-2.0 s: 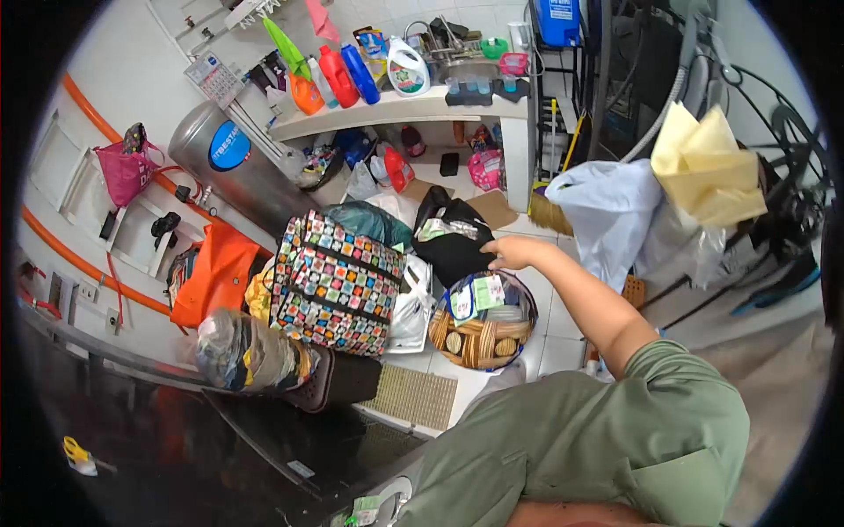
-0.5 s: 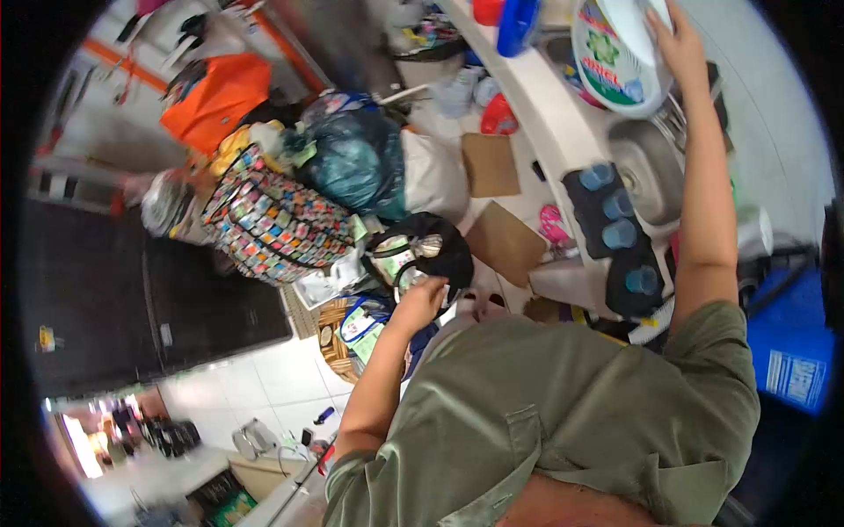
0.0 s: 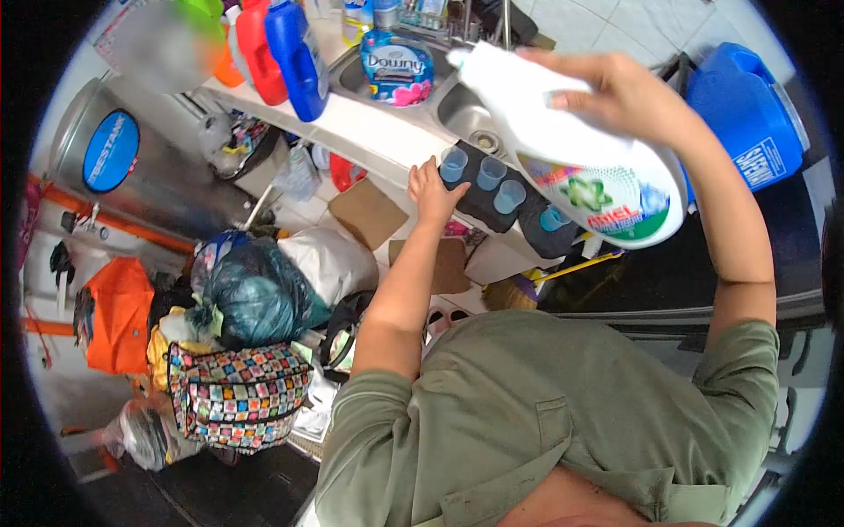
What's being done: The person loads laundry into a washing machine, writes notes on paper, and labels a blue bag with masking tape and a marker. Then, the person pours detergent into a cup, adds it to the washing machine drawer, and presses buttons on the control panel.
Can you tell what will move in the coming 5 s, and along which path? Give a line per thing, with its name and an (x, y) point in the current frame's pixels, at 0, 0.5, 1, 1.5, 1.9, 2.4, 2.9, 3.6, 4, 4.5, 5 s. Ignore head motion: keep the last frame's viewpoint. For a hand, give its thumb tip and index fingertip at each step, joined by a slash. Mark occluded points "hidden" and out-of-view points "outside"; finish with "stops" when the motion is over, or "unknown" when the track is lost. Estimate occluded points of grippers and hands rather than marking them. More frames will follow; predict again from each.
white Ariel detergent bottle: (580, 152) (622, 185) (647, 170) (649, 159) (637, 141) (595, 109) (547, 88) (404, 73) (368, 77) (369, 84) (369, 84)
clear blue measuring cup: (454, 165) (473, 158) (513, 153) (519, 152) (505, 136) (477, 116) (445, 102) (312, 43) (402, 112) (486, 118) (501, 113)
left hand: (463, 185)/(436, 158) (493, 170)/(461, 148) (536, 165)/(495, 147) (541, 161)/(499, 150) (528, 147)/(484, 134) (497, 125)/(454, 112) (462, 108)/(420, 100) (337, 45)/(307, 44) (419, 117)/(397, 104) (495, 122)/(483, 107) (508, 120)/(497, 104)
right hand: (557, 102)/(527, 54) (597, 157)/(558, 121) (622, 145)/(573, 120) (627, 136)/(576, 113) (613, 118)/(563, 93) (572, 85)/(521, 63) (526, 68)/(478, 48) (396, 47)/(396, 24) (391, 64)/(396, 41) (510, 50)/(511, 45) (511, 60)/(506, 56)

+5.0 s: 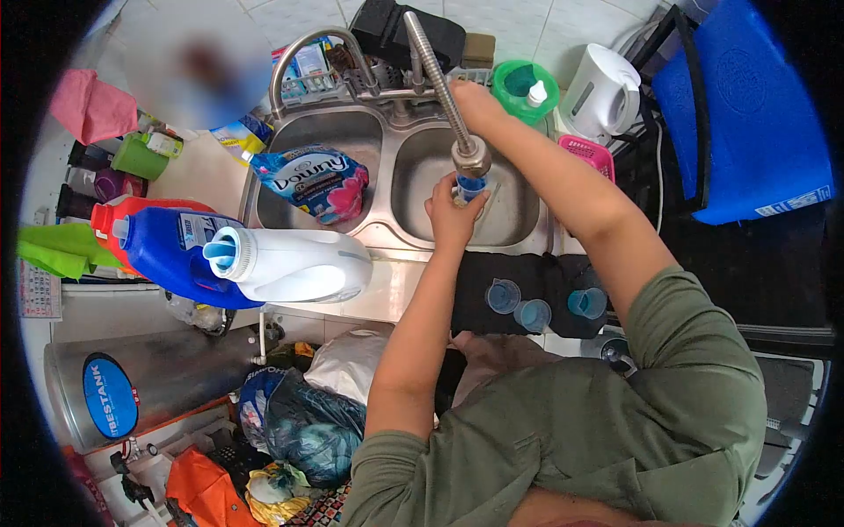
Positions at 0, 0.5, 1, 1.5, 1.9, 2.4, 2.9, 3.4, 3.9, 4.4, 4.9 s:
clear blue measuring cup: (471, 186) (473, 183) (429, 246) (434, 261) (488, 259) (568, 275) (582, 324) (551, 432) (521, 508) outside outside
pale stirring stick: (489, 204) (489, 204) (512, 216) (553, 240) (616, 280) (644, 317) (652, 386) (586, 493) outside outside outside
left hand: (487, 197)/(462, 177) (488, 198)/(464, 177) (446, 257)/(414, 237) (453, 278)/(417, 255) (505, 285)/(472, 253) (585, 299)/(556, 273) (604, 338)/(568, 322) (578, 427)/(536, 433) (544, 500)/(507, 512) (537, 522)/outside (540, 526)/outside
right hand: (451, 101)/(441, 96) (449, 83)/(444, 75) (485, 228)/(486, 227) (477, 217)/(469, 210) (640, 219)/(633, 201) (628, 286)/(626, 274) (644, 355)/(639, 348) (588, 468)/(580, 467) outside outside outside

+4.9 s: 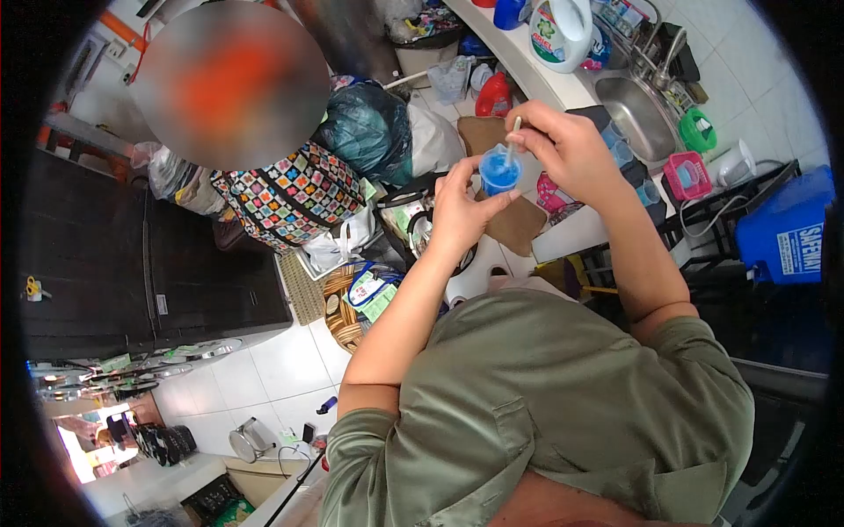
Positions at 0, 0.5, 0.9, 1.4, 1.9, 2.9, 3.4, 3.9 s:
clear blue measuring cup: (500, 171) (520, 153) (538, 130) (569, 109) (596, 108) (231, 276) (174, 390) (168, 427)
pale stirring stick: (512, 141) (537, 113) (561, 106) (624, 89) (650, 106) hidden hidden hidden
left hand: (512, 200)/(490, 166) (530, 175)/(508, 147) (552, 153)/(529, 126) (584, 128)/(562, 108) (610, 129)/(592, 111) (249, 273)/(233, 275) (180, 387)/(175, 389) (171, 423)/(169, 425)
right hand: (517, 138)/(517, 130) (539, 114)/(536, 109) (569, 98)/(564, 95) (656, 81)/(650, 81) (688, 112)/(684, 105) (642, 13)/(646, 7) (465, 182)/(468, 171) (273, 302)/(273, 285)

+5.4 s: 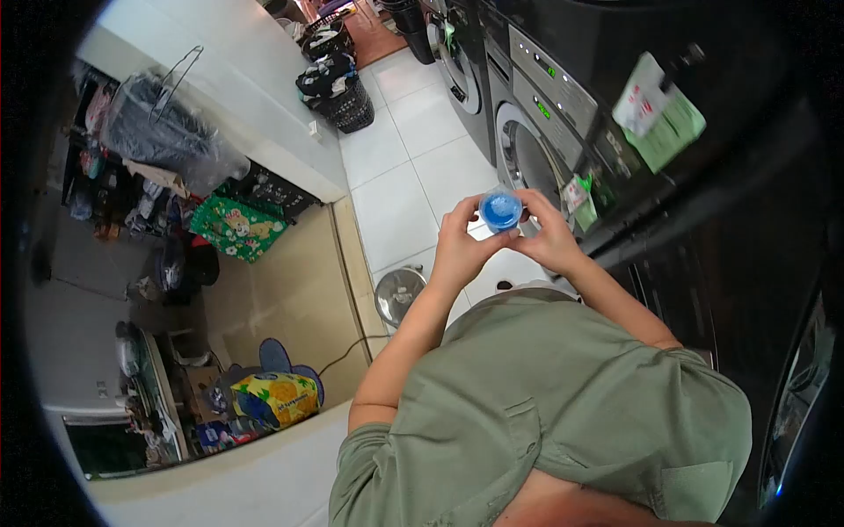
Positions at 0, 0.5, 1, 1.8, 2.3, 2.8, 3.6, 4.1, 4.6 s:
clear blue measuring cup: (500, 211) (502, 70) (489, 50) (471, 58) (475, 54) (462, 32) (509, 97) (522, 110) (516, 121)
washing machine detergent drawer: (498, 66) (498, 66) (497, 66) (454, 63) (454, 63) (454, 63) (481, 59) (497, 60) (496, 62)
left hand: (514, 237)/(491, 203) (465, 44)/(473, 49) (495, 48)/(511, 61) (420, 79)/(427, 88) (404, 89)/(409, 94) (411, 87)/(416, 91) (469, 70)/(464, 75) (496, 53)/(491, 60) (405, 135)/(403, 138)
right hand: (504, 240)/(508, 200) (488, 86)/(508, 69) (469, 57)/(494, 53) (461, 65)/(481, 63) (469, 65)/(482, 57) (466, 40)/(466, 33) (492, 91)/(518, 99) (504, 112)/(533, 112) (497, 123)/(526, 124)

